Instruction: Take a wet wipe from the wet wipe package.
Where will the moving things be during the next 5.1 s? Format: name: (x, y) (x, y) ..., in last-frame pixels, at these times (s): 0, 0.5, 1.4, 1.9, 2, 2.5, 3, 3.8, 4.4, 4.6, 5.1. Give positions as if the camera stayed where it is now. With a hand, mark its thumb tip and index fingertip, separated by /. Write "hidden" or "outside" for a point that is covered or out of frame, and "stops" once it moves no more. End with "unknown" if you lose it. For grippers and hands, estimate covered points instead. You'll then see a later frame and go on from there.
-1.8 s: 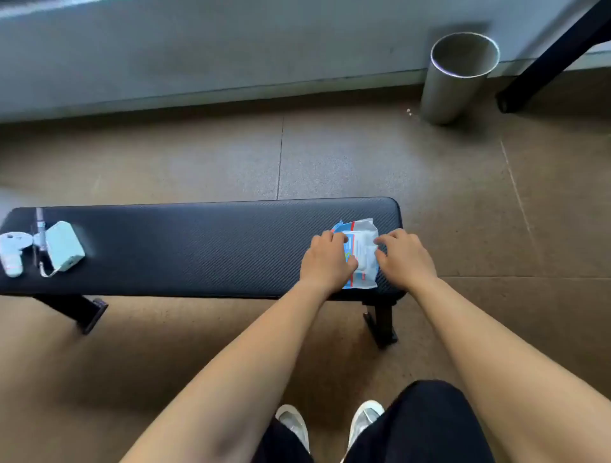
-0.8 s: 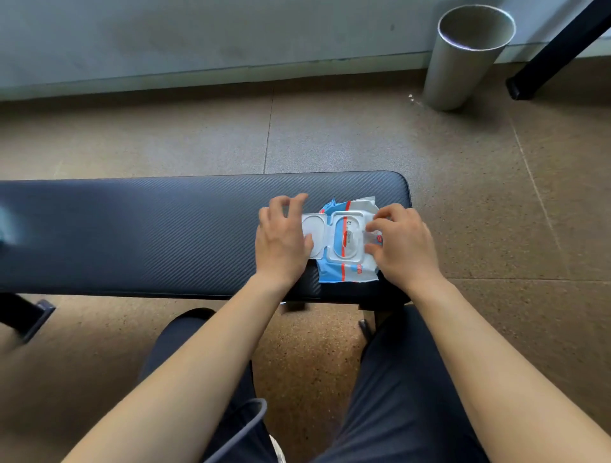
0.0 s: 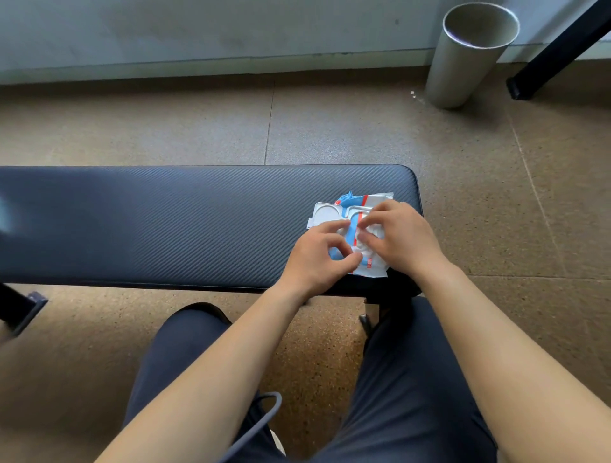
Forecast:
blue and white wet wipe package with flip lid: (362, 235) (360, 235) (364, 233) (363, 234) (363, 234) (363, 234) (363, 233) (373, 234) (367, 222) stops
white wet wipe: hidden (371, 231) (383, 227) (371, 241) (375, 241) (411, 226) (392, 287) (417, 274) hidden hidden hidden
left hand: (357, 255)/(353, 262) (360, 252)/(350, 260) (367, 253)/(358, 241) (365, 252)/(354, 242) (364, 252)/(353, 243) (358, 270)/(361, 237) (363, 232)/(344, 217) (371, 248)/(370, 239) unknown
right hand: (358, 234)/(357, 229) (374, 214)/(374, 214) (378, 222)/(382, 200) (380, 241)/(374, 233) (383, 229)/(378, 230) (415, 220)/(401, 218) (376, 252)/(349, 232) (427, 254)/(409, 243) unknown

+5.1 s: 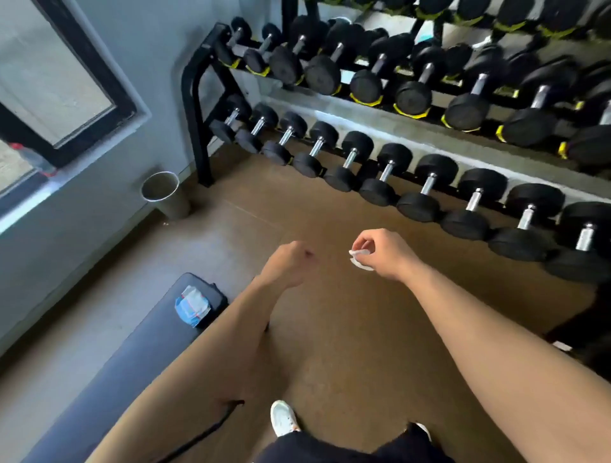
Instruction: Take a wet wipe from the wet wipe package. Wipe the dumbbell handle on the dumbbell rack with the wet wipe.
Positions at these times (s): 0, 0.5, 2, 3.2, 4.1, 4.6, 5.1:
white wet wipe: (360, 259) outside outside outside outside stops
left hand: (310, 260)/(312, 269) (599, 231)/(583, 225) outside outside outside stops
right hand: (354, 253)/(355, 253) outside outside outside outside stops

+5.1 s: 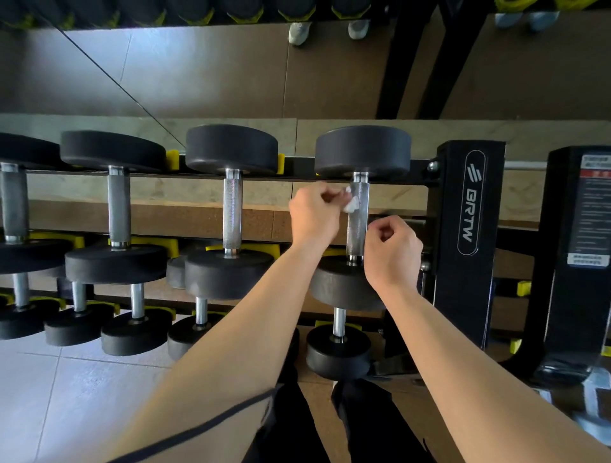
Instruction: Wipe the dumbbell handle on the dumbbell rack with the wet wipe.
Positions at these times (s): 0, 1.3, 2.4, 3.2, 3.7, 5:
white wet wipe: (350, 201) (363, 200) (353, 241) (362, 242) (364, 219) (364, 209)
left hand: (346, 195)/(343, 192) (323, 216)/(327, 207) (325, 216)/(332, 214) stops
right hand: (378, 228)/(369, 229) (369, 197)/(371, 187) (352, 235)/(352, 232) (361, 234)/(364, 230) (365, 216)/(367, 207) (363, 201)/(366, 205)

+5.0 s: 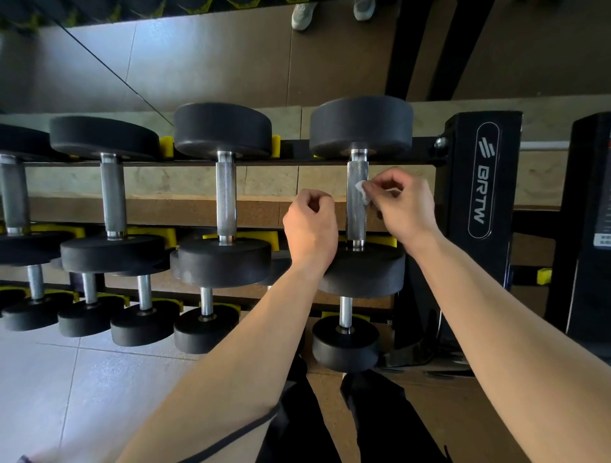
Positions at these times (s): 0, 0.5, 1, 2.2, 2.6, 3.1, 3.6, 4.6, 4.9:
white wet wipe: (363, 190) (365, 209) (346, 208) (349, 210) (350, 207) (346, 198) (351, 194) (367, 167) (376, 183)
left hand: (324, 197)/(330, 194) (324, 198)/(330, 194) (346, 211)/(349, 207) (345, 206)/(345, 201) (347, 201)/(345, 195) (346, 195)/(339, 192) (348, 190)/(348, 188) (355, 168)/(358, 161) (366, 183)/(373, 173)
right hand: (362, 181)/(366, 186) (366, 205)/(369, 205) (348, 201)/(352, 199) (390, 225)/(375, 228) stops

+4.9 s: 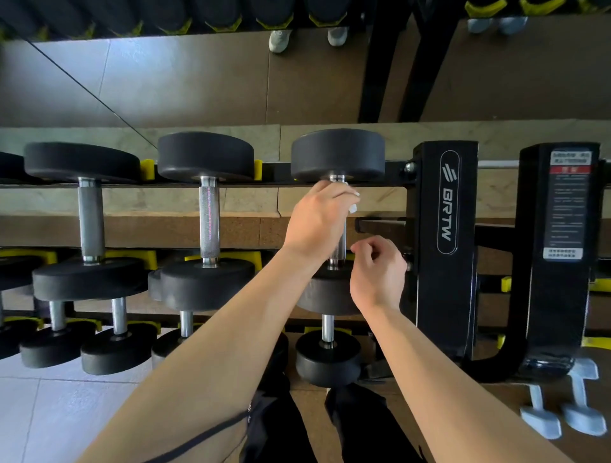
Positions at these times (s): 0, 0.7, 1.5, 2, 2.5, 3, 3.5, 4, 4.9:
white wet wipe: (353, 206) (321, 216) (327, 254) (331, 228) (322, 227) (342, 239) (342, 244) (343, 230) (337, 195)
left hand: (344, 207)/(350, 196) (316, 214)/(319, 208) (325, 257)/(326, 253) (317, 236)/(323, 227) (303, 225)/(312, 215) (304, 225)/(312, 217) (303, 225)/(311, 216) (304, 224)/(312, 217) (315, 220)/(320, 208)
right hand: (369, 246)/(353, 251) (366, 245)/(352, 250) (366, 243)/(352, 250) (334, 234)/(336, 226) (328, 234)/(327, 230) (340, 246)/(341, 242) (342, 245)/(344, 243) (342, 225)/(347, 225) (338, 205)/(340, 198)

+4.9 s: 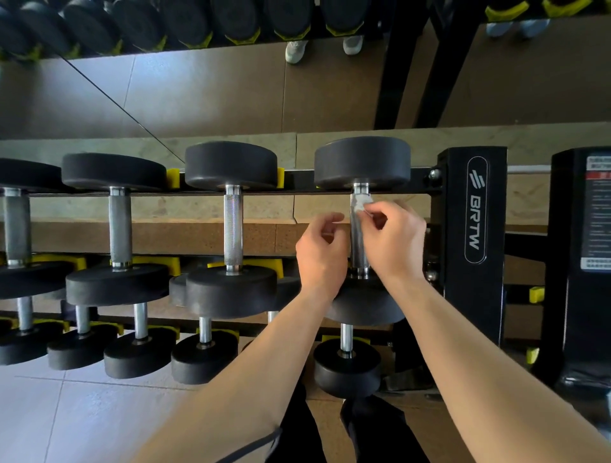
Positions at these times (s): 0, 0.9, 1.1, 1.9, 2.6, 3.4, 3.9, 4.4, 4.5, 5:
white wet wipe: (362, 202) (354, 208) (354, 202) (365, 213) (373, 229) (210, 272) (204, 219) (226, 225) stops
left hand: (339, 227)/(343, 215) (348, 209)/(347, 202) (349, 202)/(350, 193) (336, 223)/(338, 214) (322, 243)/(321, 233) (222, 285)/(216, 277) (199, 223)/(200, 215) (224, 228)/(226, 224) (222, 219)/(226, 216) (224, 218)/(226, 216)
right hand: (362, 213)/(365, 206) (370, 232)/(373, 230) (373, 227)/(373, 223) (368, 226)/(367, 220) (374, 232)/(374, 230) (229, 282)/(223, 272) (249, 243)/(251, 238) (258, 248)/(248, 250) stops

